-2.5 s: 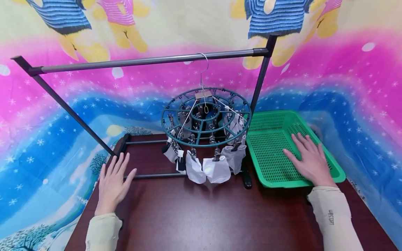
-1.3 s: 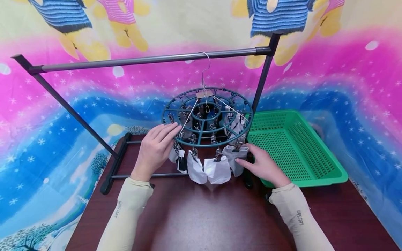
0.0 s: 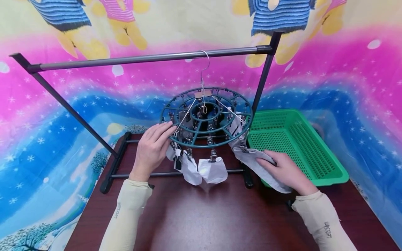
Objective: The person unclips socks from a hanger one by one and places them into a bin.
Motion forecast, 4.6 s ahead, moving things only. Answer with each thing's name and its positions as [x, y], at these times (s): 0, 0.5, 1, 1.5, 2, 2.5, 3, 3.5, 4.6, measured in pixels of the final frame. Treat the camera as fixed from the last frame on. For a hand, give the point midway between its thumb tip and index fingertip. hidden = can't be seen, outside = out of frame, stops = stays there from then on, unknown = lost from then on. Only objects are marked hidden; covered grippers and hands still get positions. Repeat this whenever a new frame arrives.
gray sock: [261, 168] [264, 169] [264, 168] [264, 169] [264, 169] [262, 170] [262, 170] [264, 173] [278, 157]
left hand: [175, 131] [176, 134] [228, 172] [243, 147] [251, 144] [253, 144] [252, 146] [248, 143] [241, 153]
right hand: [262, 163] [269, 167] [266, 167] [263, 165] [265, 168] [264, 168] [263, 169] [265, 171] [281, 156]

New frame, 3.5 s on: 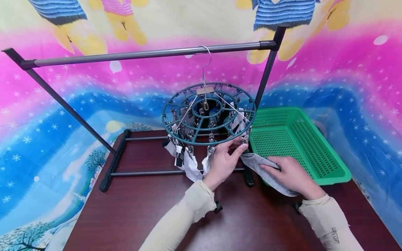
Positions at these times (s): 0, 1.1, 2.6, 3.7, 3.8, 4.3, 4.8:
gray sock: [266, 172] [280, 157] [280, 123] [268, 127] [266, 127] [262, 135] [263, 141]
left hand: [249, 142] [242, 152] [161, 168] [161, 174] stops
right hand: [267, 170] [283, 155] [281, 120] [266, 116] [264, 116] [260, 121] [260, 127]

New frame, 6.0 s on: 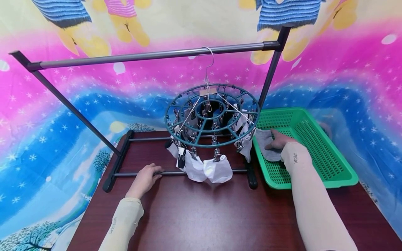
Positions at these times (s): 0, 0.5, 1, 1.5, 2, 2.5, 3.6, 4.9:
gray sock: [246, 146] [246, 146] [246, 146] [246, 146] [246, 146] [246, 146] [246, 146] [243, 165]
left hand: [164, 175] [163, 175] [163, 174] [164, 174] [164, 175] [164, 174] [165, 175] [174, 167]
right hand: [272, 137] [271, 138] [269, 139] [268, 141] [269, 142] [269, 130] [253, 145] [252, 162]

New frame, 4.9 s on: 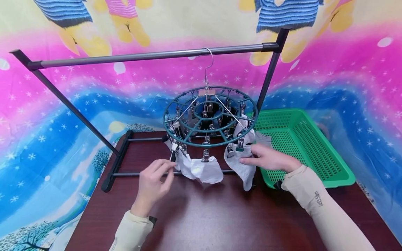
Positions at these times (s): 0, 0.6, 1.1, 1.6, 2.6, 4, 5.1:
gray sock: [242, 165] [236, 172] [237, 176] [241, 181] [241, 182] [244, 185] [264, 166]
left hand: [174, 166] [188, 140] [176, 136] [218, 158] [229, 154] [227, 153] [213, 165]
right hand: [251, 162] [243, 167] [238, 172] [229, 171] [228, 172] [232, 178] [254, 157]

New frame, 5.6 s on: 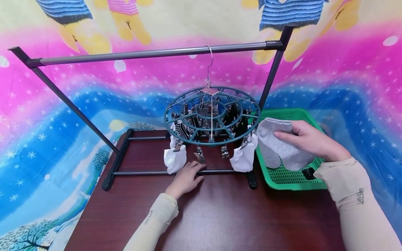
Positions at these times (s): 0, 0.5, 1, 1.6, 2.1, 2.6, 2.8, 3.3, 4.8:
gray sock: [284, 143] [292, 128] [288, 131] [283, 142] [285, 145] stops
right hand: [275, 133] [290, 122] [284, 119] [283, 131] [287, 131] [289, 134] [287, 136] [288, 139] [289, 141]

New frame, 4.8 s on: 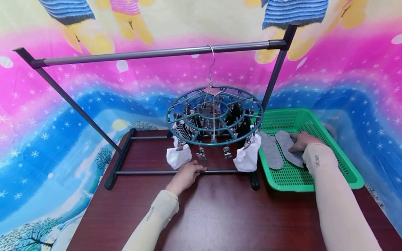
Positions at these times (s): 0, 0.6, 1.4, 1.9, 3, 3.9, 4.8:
white sock: [247, 155] [247, 155] [247, 155] [245, 168] [252, 168] [261, 173] [263, 173]
left hand: [205, 172] [205, 172] [205, 172] [205, 172] [245, 181] [252, 143] [248, 149]
right hand: [292, 142] [286, 128] [256, 155] [247, 165] [248, 164] [263, 175] [259, 172]

